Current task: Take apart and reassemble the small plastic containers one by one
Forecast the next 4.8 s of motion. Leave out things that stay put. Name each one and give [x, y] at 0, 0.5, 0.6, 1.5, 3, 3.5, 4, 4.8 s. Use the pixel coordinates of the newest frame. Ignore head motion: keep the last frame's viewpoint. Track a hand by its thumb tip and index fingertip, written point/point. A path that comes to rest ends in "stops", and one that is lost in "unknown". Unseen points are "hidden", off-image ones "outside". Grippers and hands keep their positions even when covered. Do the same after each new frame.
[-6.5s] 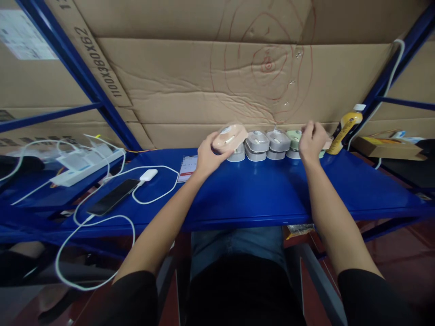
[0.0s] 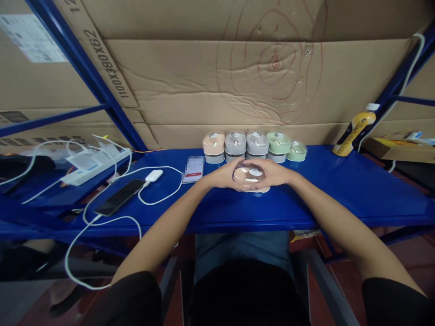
peach plastic container: [250, 178] [250, 179] [251, 180] [239, 167] [252, 180] stops
clear plastic lid: [251, 174] [273, 160] [277, 162] [275, 168] [270, 163] [254, 176] stops
left hand: [245, 192]/[249, 160] [247, 195]/[250, 164] [247, 196]/[251, 171] [238, 172]/[236, 169] [248, 194]/[246, 159] stops
right hand: [252, 189]/[239, 165] [263, 166]/[260, 162] [265, 164]/[264, 161] [276, 181]/[271, 160] [265, 174]/[260, 154] [253, 187]/[242, 167] stops

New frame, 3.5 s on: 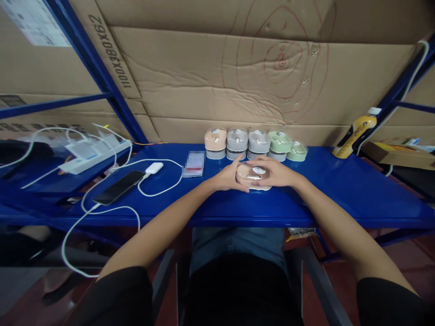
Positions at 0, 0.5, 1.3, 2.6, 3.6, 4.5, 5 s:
peach plastic container: [253, 177] [253, 177] [253, 177] [251, 177] hidden [314, 150] [314, 150]
green plastic container: [296, 152] [296, 152] [296, 152] [296, 152] [296, 152] [300, 162] [268, 176]
clear plastic lid: [255, 172] [255, 172] [255, 173] [253, 173] hidden hidden [314, 147]
clear plastic lid: [297, 148] [297, 148] [297, 148] [297, 148] [297, 148] [301, 159] [270, 172]
left hand: [250, 194]/[246, 153] [250, 193]/[245, 154] [249, 193]/[245, 154] [251, 193]/[247, 159] [250, 185]/[252, 173] [249, 185]/[251, 174] [250, 193]/[250, 160]

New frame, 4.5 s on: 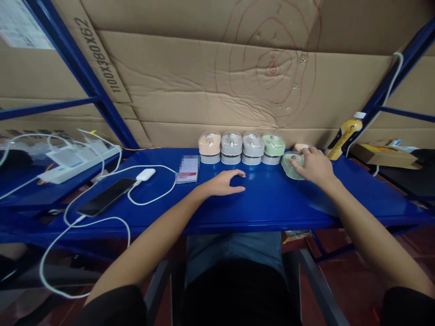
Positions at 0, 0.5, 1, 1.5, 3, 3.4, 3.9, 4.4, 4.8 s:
green plastic container: [294, 166] [264, 180] [247, 182] [247, 179] [238, 170] [250, 181] [249, 182] [250, 181] [270, 182]
clear plastic lid: [294, 162] [265, 176] [254, 167] [270, 170] [269, 170] [271, 169] [255, 172] [250, 177] [271, 177]
left hand: [245, 189]/[247, 178] [246, 198]/[245, 164] [241, 193]/[245, 160] [246, 189]/[248, 180] [238, 179]/[237, 169] [248, 194]/[250, 172] [249, 197]/[243, 160] [249, 198]/[243, 159] [249, 194]/[245, 164]
right hand: [289, 159]/[298, 154] [267, 190]/[263, 168] [254, 179]/[251, 162] [263, 180]/[272, 169] [265, 180]/[271, 167] [265, 180]/[271, 167] [256, 187]/[250, 162] [249, 193]/[243, 169] [270, 190]/[270, 167]

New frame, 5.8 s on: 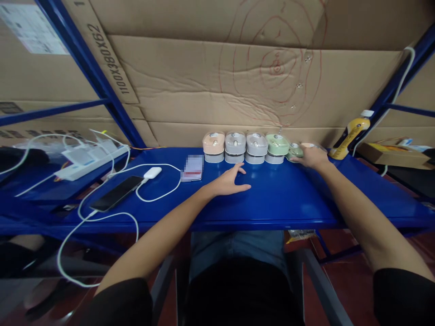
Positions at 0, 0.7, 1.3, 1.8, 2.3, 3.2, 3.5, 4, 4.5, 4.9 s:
green plastic container: [277, 145] [275, 146] [250, 167] [251, 177] [251, 178] [247, 173] [253, 180] [251, 178] [252, 176] [296, 132]
clear plastic lid: [277, 140] [275, 140] [250, 161] [251, 172] [274, 154] [276, 157] [275, 159] [253, 174] [252, 172] [298, 128]
left hand: [250, 188]/[247, 164] [249, 187]/[248, 165] [242, 167]/[243, 160] [252, 192]/[245, 160] [250, 189]/[251, 179] [245, 180]/[243, 174] [250, 194]/[250, 168] [251, 195]/[243, 156] [250, 191]/[243, 156] [243, 171]/[235, 147]

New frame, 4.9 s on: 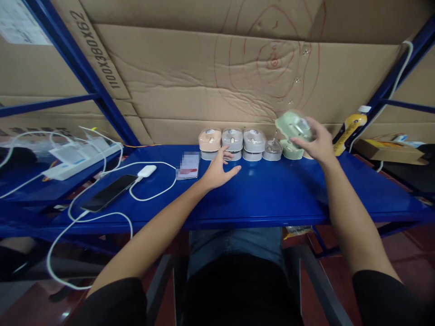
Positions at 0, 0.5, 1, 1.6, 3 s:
green plastic container: [294, 128] [312, 138] [308, 139] [316, 140] [316, 140]
gray plastic container: [254, 140] [254, 140] [254, 140] [254, 142] [245, 174]
clear plastic lid: [296, 124] [312, 135] [309, 135] [316, 136] [316, 136]
clear plastic lid: [254, 136] [254, 136] [254, 136] [254, 137] [270, 154]
left hand: [240, 168]/[232, 144] [241, 171]/[235, 152] [240, 173]/[235, 153] [240, 171]/[236, 155] [241, 187]/[245, 168]
right hand: [290, 141]/[301, 121] [304, 142]/[324, 133] [298, 136]/[311, 123] [260, 154]/[256, 138] [261, 166]/[261, 155]

